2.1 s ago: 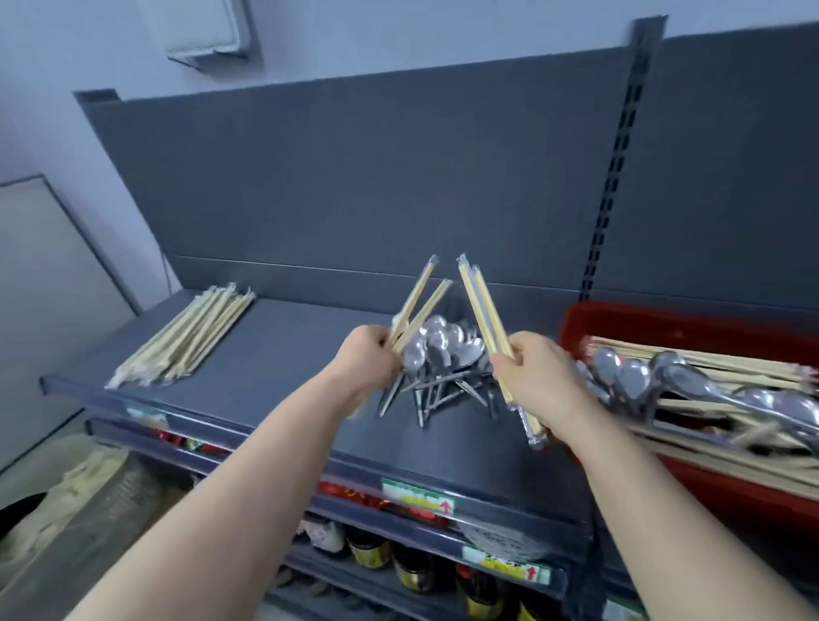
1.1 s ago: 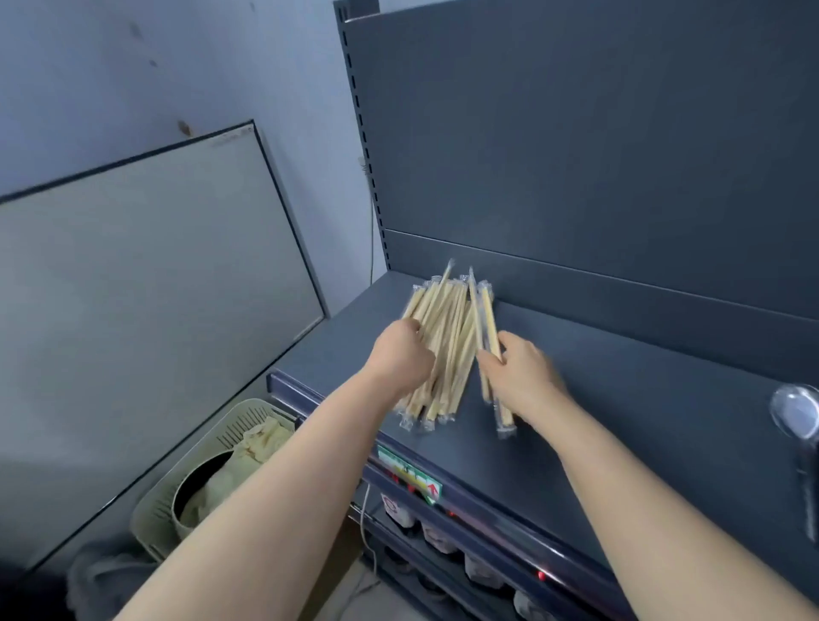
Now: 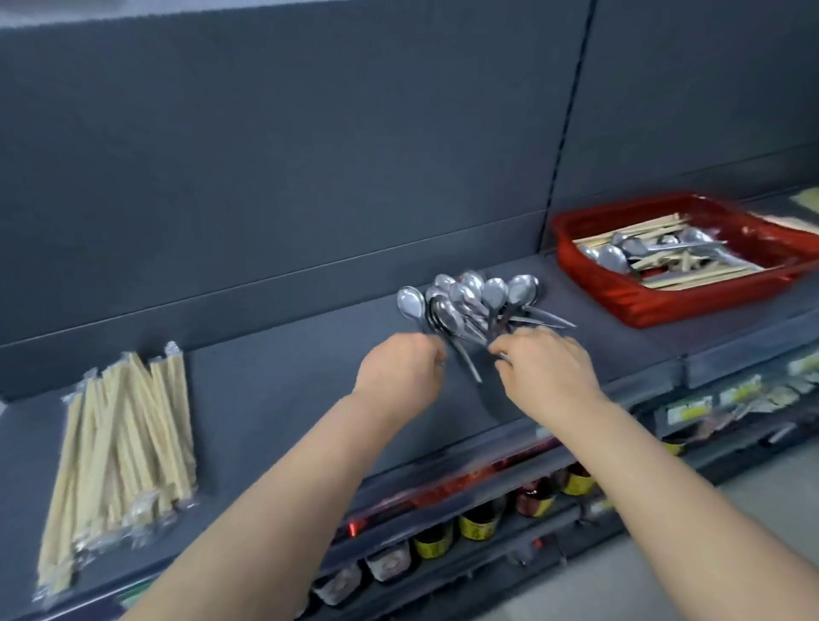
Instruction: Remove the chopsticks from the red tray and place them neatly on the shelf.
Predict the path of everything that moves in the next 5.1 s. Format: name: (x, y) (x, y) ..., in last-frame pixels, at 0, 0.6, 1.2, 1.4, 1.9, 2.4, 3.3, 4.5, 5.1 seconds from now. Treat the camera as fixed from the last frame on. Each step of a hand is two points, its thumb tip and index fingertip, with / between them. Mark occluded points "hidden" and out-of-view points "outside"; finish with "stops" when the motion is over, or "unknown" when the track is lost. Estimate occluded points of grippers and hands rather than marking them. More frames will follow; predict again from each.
metal spoon: hidden hidden (624, 267) (625, 263) (620, 265) (544, 258) hidden hidden hidden
metal soup spoon: hidden (728, 232) (683, 240) (676, 243) (679, 229) (591, 231) hidden hidden hidden
metal soup spoon: hidden hidden hidden hidden hidden hidden hidden (719, 252) (714, 205)
left hand: (431, 358)/(440, 359) (680, 262)/(687, 274) (609, 241)/(605, 241) (614, 254)/(610, 256) (616, 249)/(592, 241) (524, 240)/(530, 246) (580, 241)/(583, 241) (642, 260)/(627, 251) (629, 239)/(624, 246)
right hand: (501, 355)/(489, 350) (786, 270)/(753, 264) (711, 241)/(684, 241) (693, 245)/(678, 245) (684, 237)/(683, 239) (600, 235)/(587, 223) (626, 248)/(614, 248) (740, 253)/(727, 250) (723, 205)/(723, 211)

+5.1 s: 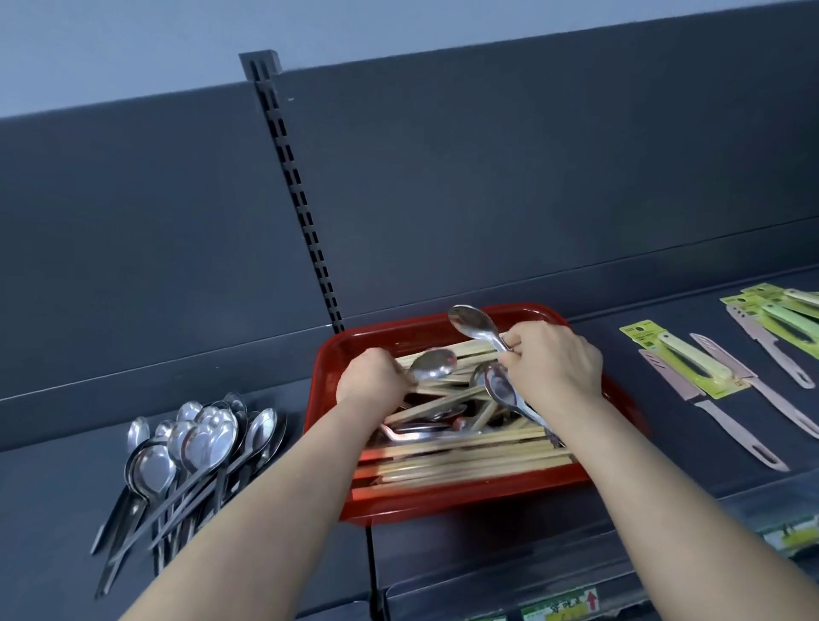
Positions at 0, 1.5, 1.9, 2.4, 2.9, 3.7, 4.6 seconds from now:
bunch of wrapped chopsticks: hidden hidden hidden (430, 419) (411, 354) (414, 370) outside
wrapped pair of chopsticks: hidden hidden hidden hidden (453, 443) (480, 361) outside
left hand: (409, 372)/(401, 381) (201, 424)/(218, 421) (369, 411)/(381, 406) (420, 409)/(417, 408) (396, 367)/(394, 373) (405, 394)/(384, 401) outside
right hand: (507, 343)/(509, 351) (274, 416)/(269, 407) (459, 406)/(441, 395) (488, 403)/(476, 401) (475, 429)/(471, 428) (510, 379)/(496, 362) outside

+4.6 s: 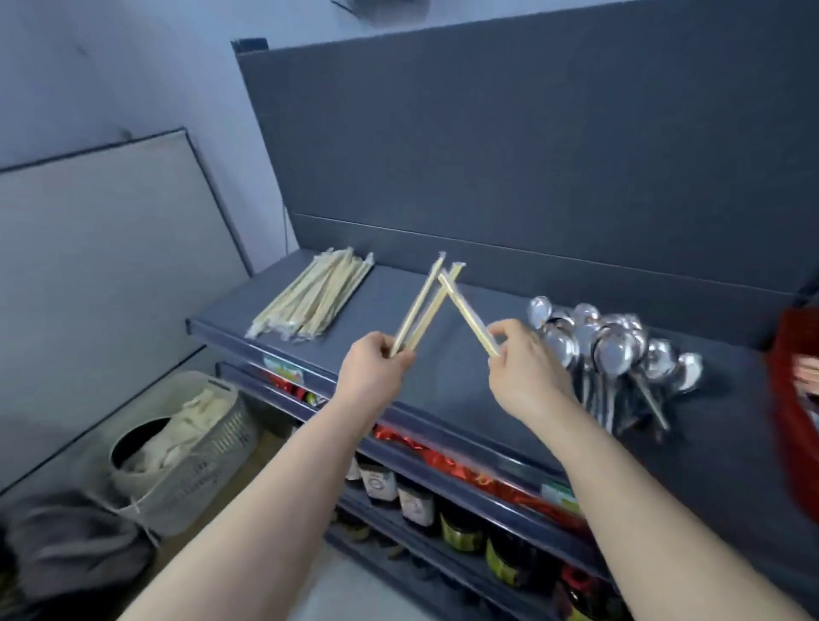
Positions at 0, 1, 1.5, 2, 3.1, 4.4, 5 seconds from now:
bunch of wrapped chopsticks: (415, 323) (295, 264) (297, 276) hidden hidden hidden hidden
wrapped pair of chopsticks: (484, 335) (336, 273) (323, 287) hidden hidden hidden hidden
left hand: (412, 349)/(402, 358) (287, 274)/(286, 277) (279, 285)/(294, 280) (340, 298)/(350, 303) outside outside outside
right hand: (500, 351)/(490, 328) (338, 275)/(343, 263) (324, 285)/(317, 277) (373, 321)/(374, 317) outside outside outside

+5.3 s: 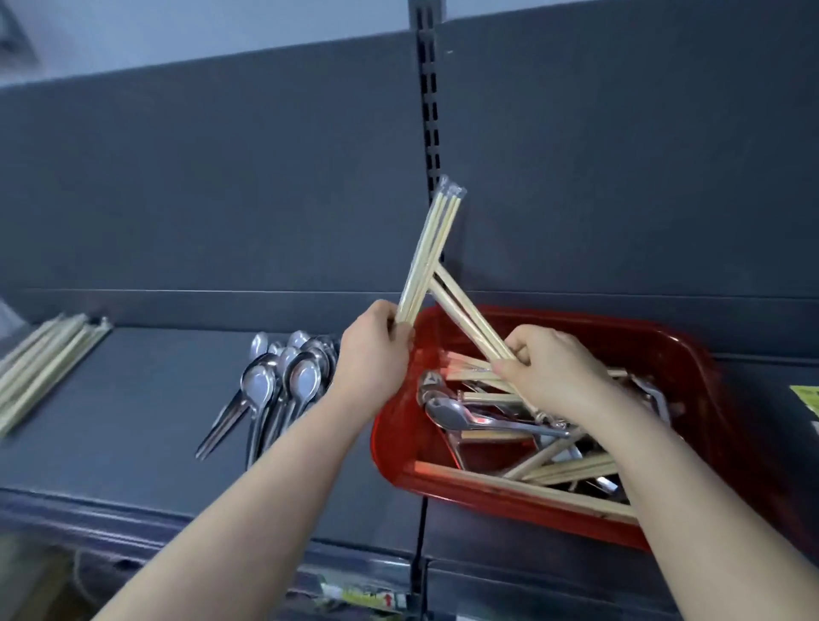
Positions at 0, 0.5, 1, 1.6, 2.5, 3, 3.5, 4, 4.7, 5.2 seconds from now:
bunch of wrapped chopsticks: (417, 284) (35, 449) outside outside hidden hidden hidden hidden hidden hidden
bunch of wrapped chopsticks: (493, 346) (160, 428) outside outside hidden hidden hidden hidden hidden hidden
metal soup spoon: hidden hidden hidden hidden hidden hidden (603, 449) (603, 449) (613, 438) (615, 417)
left hand: (400, 324)/(405, 330) (55, 473)/(57, 464) outside outside outside (75, 429)/(99, 428) (312, 516)/(340, 510) (491, 414)/(510, 418) (494, 384)/(507, 377) (501, 432)/(497, 422)
right hand: (487, 356)/(500, 360) (156, 444)/(175, 440) outside outside outside/(9, 375) (116, 466)/(136, 444) (399, 593)/(409, 553) (649, 520)/(619, 477) (645, 463)/(635, 466) (627, 420)/(633, 444)

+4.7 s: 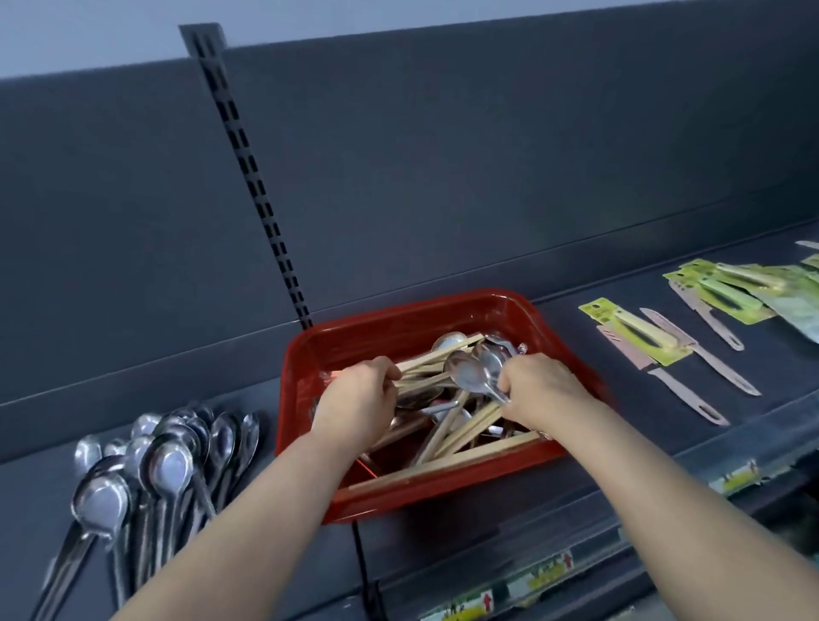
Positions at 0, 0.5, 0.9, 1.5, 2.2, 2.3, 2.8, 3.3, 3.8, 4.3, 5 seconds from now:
metal soup spoon: (491, 388) (487, 370) (487, 376) (483, 375) (386, 368) (336, 380) (199, 478) hidden hidden hidden hidden
metal spoon: hidden (409, 426) (402, 433) (412, 421) (287, 396) (234, 420) (112, 503) hidden hidden hidden hidden
metal soup spoon: hidden hidden hidden hidden (511, 376) (511, 376) (511, 376) (511, 376) (511, 376) (510, 387) (551, 336)
left hand: (386, 382)/(395, 371) (406, 423)/(400, 415) (403, 423)/(388, 407) (423, 407)/(401, 410) (312, 387)/(290, 371) (251, 409)/(235, 390) (116, 515)/(104, 517) (120, 466)/(135, 462) (360, 403)/(371, 399) (434, 396)/(434, 395) (532, 367)/(510, 374)
right hand: (518, 397)/(513, 403) (496, 369)/(506, 385) (495, 366)/(518, 384) (499, 374)/(484, 367) (398, 367)/(382, 356) (344, 379)/(331, 367) (196, 476)/(199, 457) (203, 447)/(200, 438) (428, 401)/(426, 396) (521, 406)/(526, 377) (552, 338)/(556, 327)

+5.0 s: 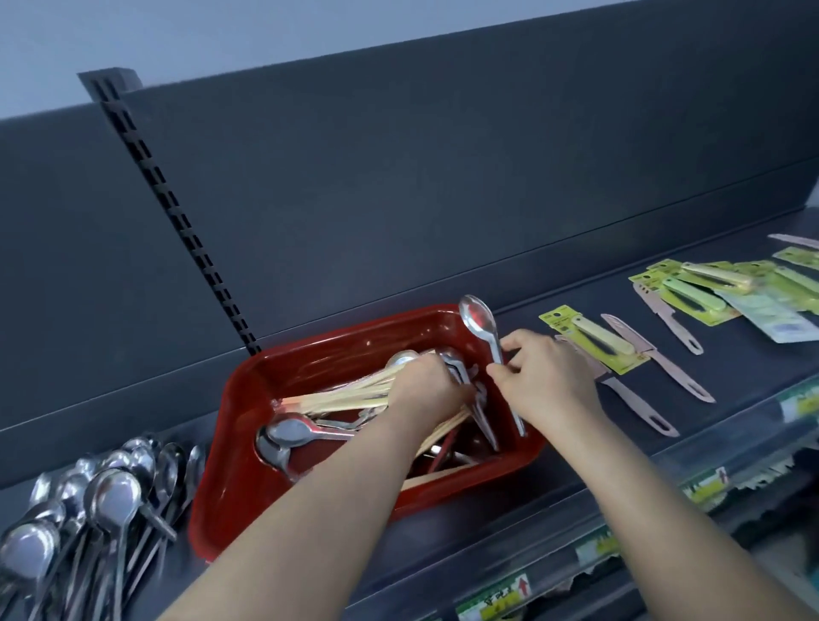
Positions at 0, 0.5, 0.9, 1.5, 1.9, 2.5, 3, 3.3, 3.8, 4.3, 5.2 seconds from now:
metal soup spoon: (494, 352) (478, 345) (283, 384) (145, 506) hidden hidden hidden hidden hidden hidden hidden
metal spoon: (458, 384) (416, 361) (208, 410) (43, 551) hidden hidden hidden hidden hidden hidden hidden
bunch of wrapped chopsticks: hidden hidden hidden hidden hidden (329, 399) (369, 369) (340, 400) (337, 368) (353, 375) (23, 470)
wrapped pair of chopsticks: (435, 476) (435, 476) (435, 476) (435, 476) (435, 476) (435, 476) (435, 476) (391, 478) (431, 377) (431, 371) (152, 432)
left hand: (475, 385)/(454, 393) (420, 372)/(419, 361) (213, 410)/(213, 408) (41, 554)/(64, 534) (48, 506)/(78, 497) (335, 432)/(339, 430) (356, 404)/(349, 408) (326, 409)/(323, 410) (321, 393)/(323, 390) (336, 396)/(329, 400) (38, 491)/(43, 510)
right hand: (488, 355)/(495, 343) (472, 350)/(479, 334) (269, 399)/(275, 378) (105, 512)/(136, 482) (136, 480)/(122, 476) (409, 408)/(399, 403) (428, 418)/(415, 416) (398, 474)/(390, 464) (444, 382)/(438, 358) (438, 379)/(438, 363) (133, 444)/(134, 423)

